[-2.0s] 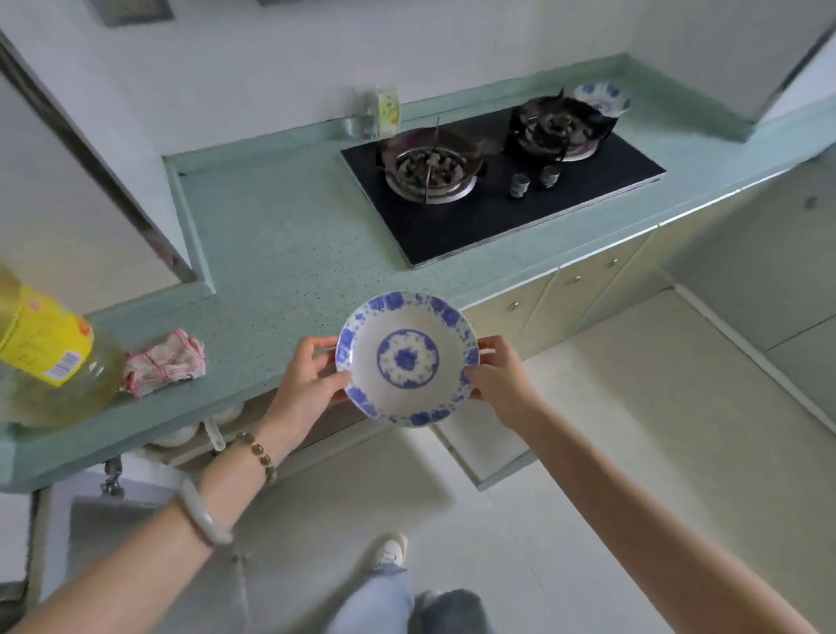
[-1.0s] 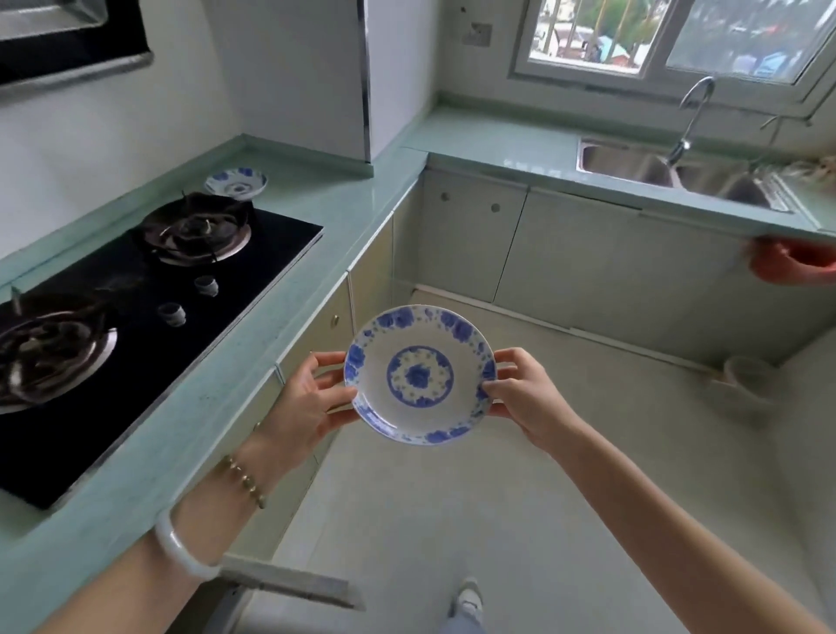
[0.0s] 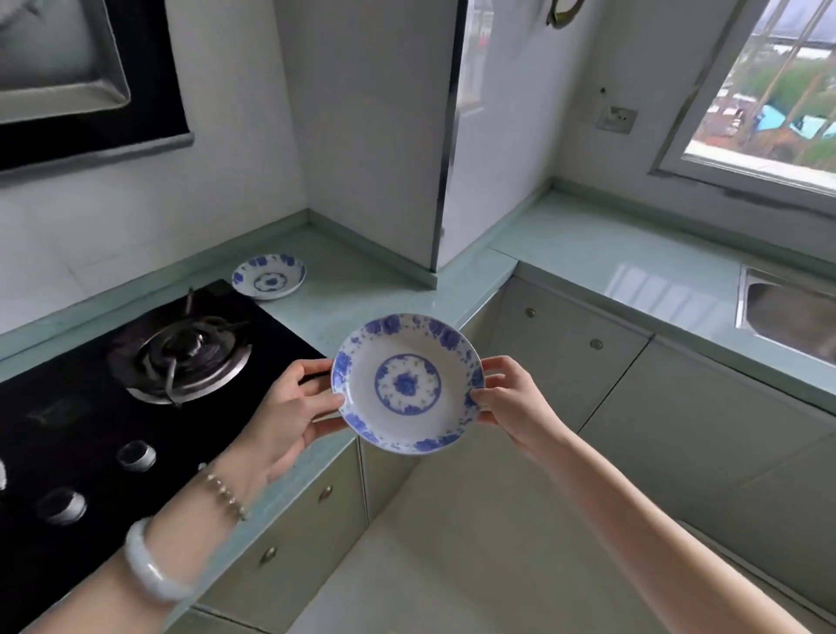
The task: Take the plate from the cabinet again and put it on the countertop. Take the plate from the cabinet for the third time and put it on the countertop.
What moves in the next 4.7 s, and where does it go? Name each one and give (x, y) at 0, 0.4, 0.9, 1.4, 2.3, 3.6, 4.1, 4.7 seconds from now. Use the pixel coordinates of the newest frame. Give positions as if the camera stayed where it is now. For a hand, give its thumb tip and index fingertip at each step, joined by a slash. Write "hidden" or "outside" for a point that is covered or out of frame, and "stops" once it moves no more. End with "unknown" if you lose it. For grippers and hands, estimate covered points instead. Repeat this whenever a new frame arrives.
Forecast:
blue and white floral plate: (408, 383) (388, 322) (365, 269) (340, 250) (328, 268) (324, 241) stops
left hand: (343, 398)/(340, 368) (344, 314)/(337, 301) (344, 268)/(332, 263) (331, 249)/(319, 247) (285, 259)/(290, 257) (291, 227)/(272, 224) (319, 206)/(253, 191) (412, 272)/(338, 273)
right hand: (469, 396)/(469, 372) (439, 310)/(435, 296) (406, 240)/(398, 236) (371, 245)/(369, 247) (345, 259)/(345, 258) (339, 224)/(337, 206) (354, 192)/(351, 153) (416, 233)/(383, 183)

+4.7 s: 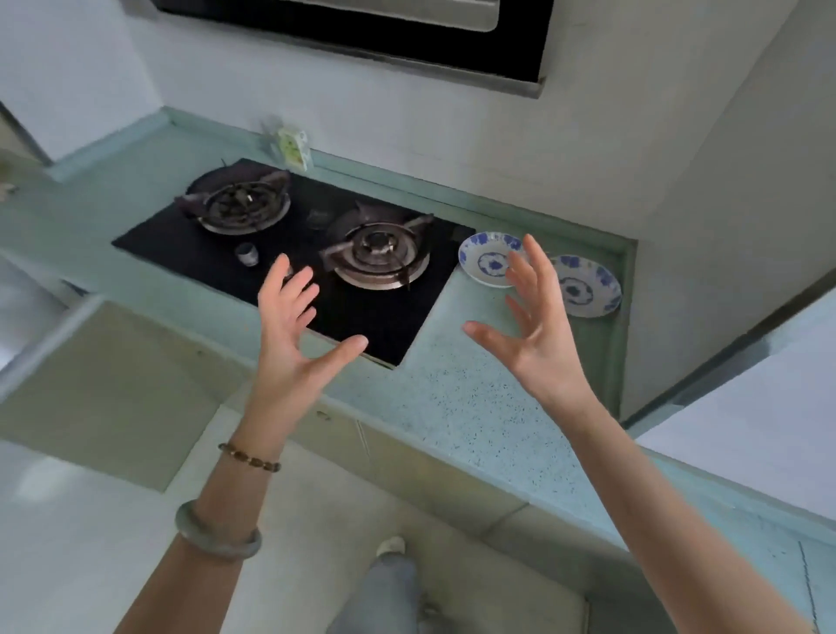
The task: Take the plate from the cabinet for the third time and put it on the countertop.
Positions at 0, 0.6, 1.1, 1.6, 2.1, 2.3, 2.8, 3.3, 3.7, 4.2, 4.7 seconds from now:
left hand: (368, 343)/(298, 260) outside outside outside outside outside outside outside outside outside outside/(4, 261)
right hand: (464, 327)/(520, 241) outside outside outside outside outside outside outside outside outside outside/(25, 270)

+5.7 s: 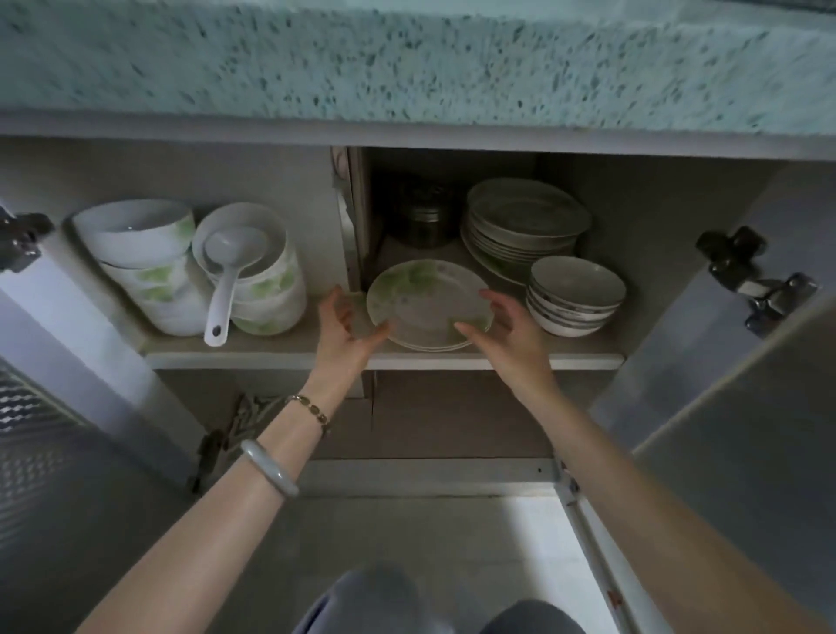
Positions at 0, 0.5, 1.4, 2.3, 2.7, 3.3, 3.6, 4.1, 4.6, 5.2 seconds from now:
white plate with green leaves: (428, 303) (428, 303) (433, 297) (417, 312) (434, 354) hidden hidden hidden hidden hidden
left hand: (391, 326)/(343, 290) (377, 301)/(367, 306) (385, 298)/(388, 287) (351, 324)/(349, 293) (326, 370)/(319, 336) unknown
right hand: (454, 324)/(473, 293) (459, 300)/(484, 287) (471, 294)/(478, 284) (490, 320)/(490, 291) (563, 368)/(553, 320) unknown

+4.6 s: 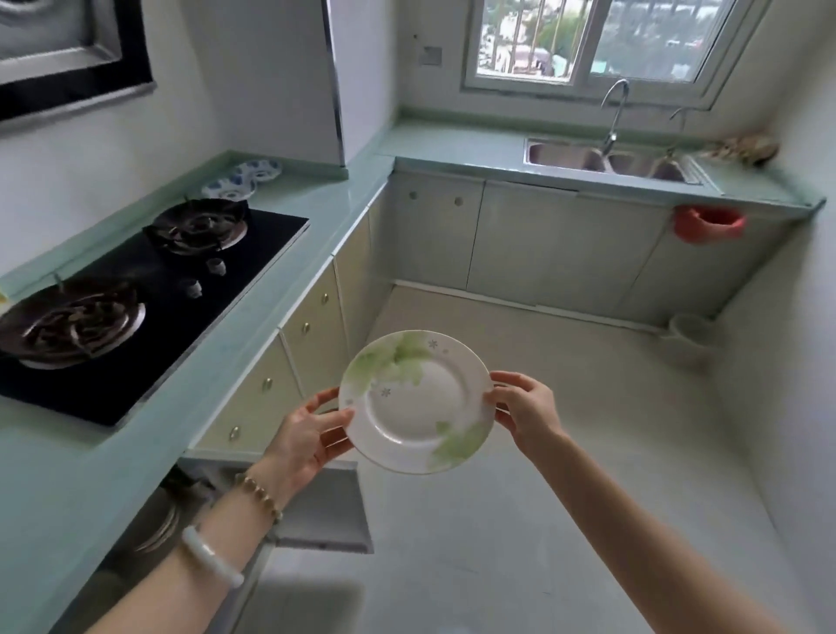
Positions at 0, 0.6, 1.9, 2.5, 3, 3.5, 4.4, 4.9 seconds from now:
white plate with green leaves: (417, 401) (445, 318) (382, 176) (329, 160) (289, 179) (280, 200) stops
left hand: (354, 415)/(352, 394) (397, 324)/(394, 309) (354, 184)/(349, 176) (315, 173)/(307, 166) (281, 189)/(276, 179) (272, 204)/(271, 207) (270, 202)/(270, 209) (270, 211)/(254, 221)
right hand: (488, 403)/(483, 379) (499, 322)/(500, 305) (412, 173)/(407, 165) (349, 151)/(341, 148) (309, 174)/(297, 170) (301, 191)/(289, 193) stops

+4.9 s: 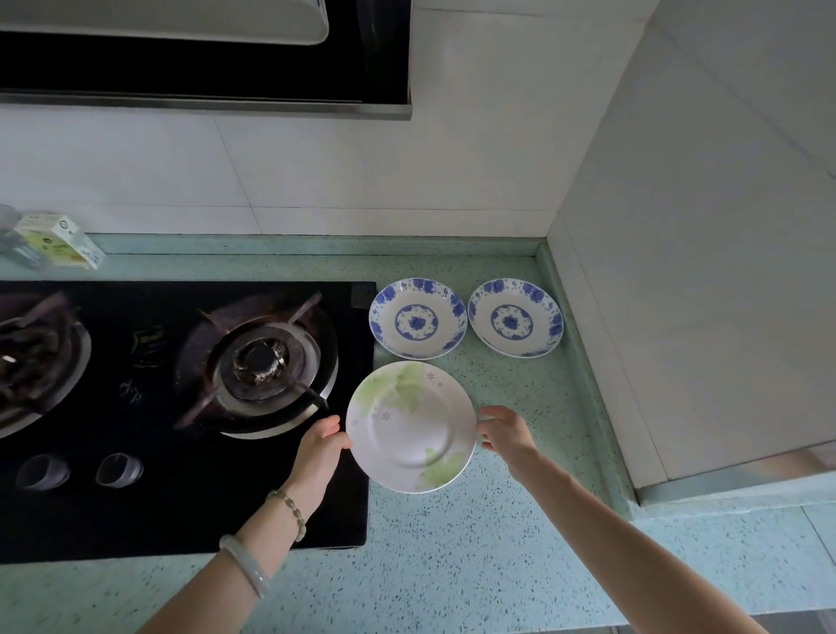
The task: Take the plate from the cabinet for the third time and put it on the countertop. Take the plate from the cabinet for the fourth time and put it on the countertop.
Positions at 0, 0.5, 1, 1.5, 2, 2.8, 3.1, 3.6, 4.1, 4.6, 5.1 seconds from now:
left hand: (349, 445)/(338, 417) (383, 431)/(364, 385) outside/(358, 486) unknown
right hand: (480, 436)/(474, 416) (493, 423)/(509, 364) (578, 606)/(627, 441) outside unknown

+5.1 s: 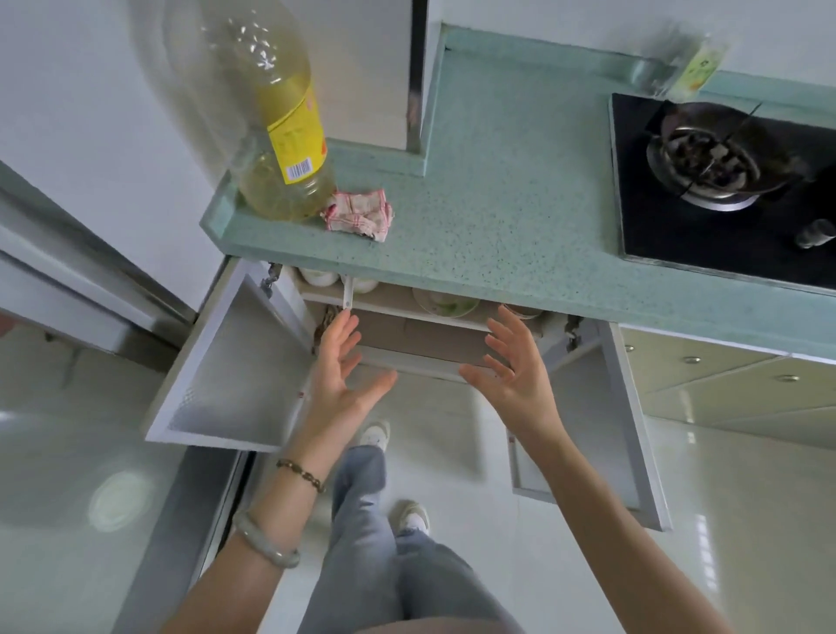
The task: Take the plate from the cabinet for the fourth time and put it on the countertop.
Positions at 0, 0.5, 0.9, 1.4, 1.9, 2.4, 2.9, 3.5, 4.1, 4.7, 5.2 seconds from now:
white plate with green leaves: (447, 302) (447, 302) (447, 302) (446, 291) (445, 289) (437, 316) (438, 374) (481, 381) (685, 427) outside outside
left hand: (398, 375)/(354, 310) (402, 330)/(383, 295) (423, 321)/(413, 295) (430, 294)/(420, 279) (419, 297)/(418, 281) (404, 319)/(399, 304) (392, 387)/(392, 360) (401, 376)/(403, 347) (594, 346)/(613, 331) outside outside
right hand: (459, 367)/(493, 309) (442, 335)/(461, 306) (453, 329)/(466, 308) (460, 297)/(472, 282) (470, 291)/(474, 281) (465, 323)/(465, 313) (489, 388)/(485, 368) (570, 413)/(572, 392) (819, 532)/outside outside outside

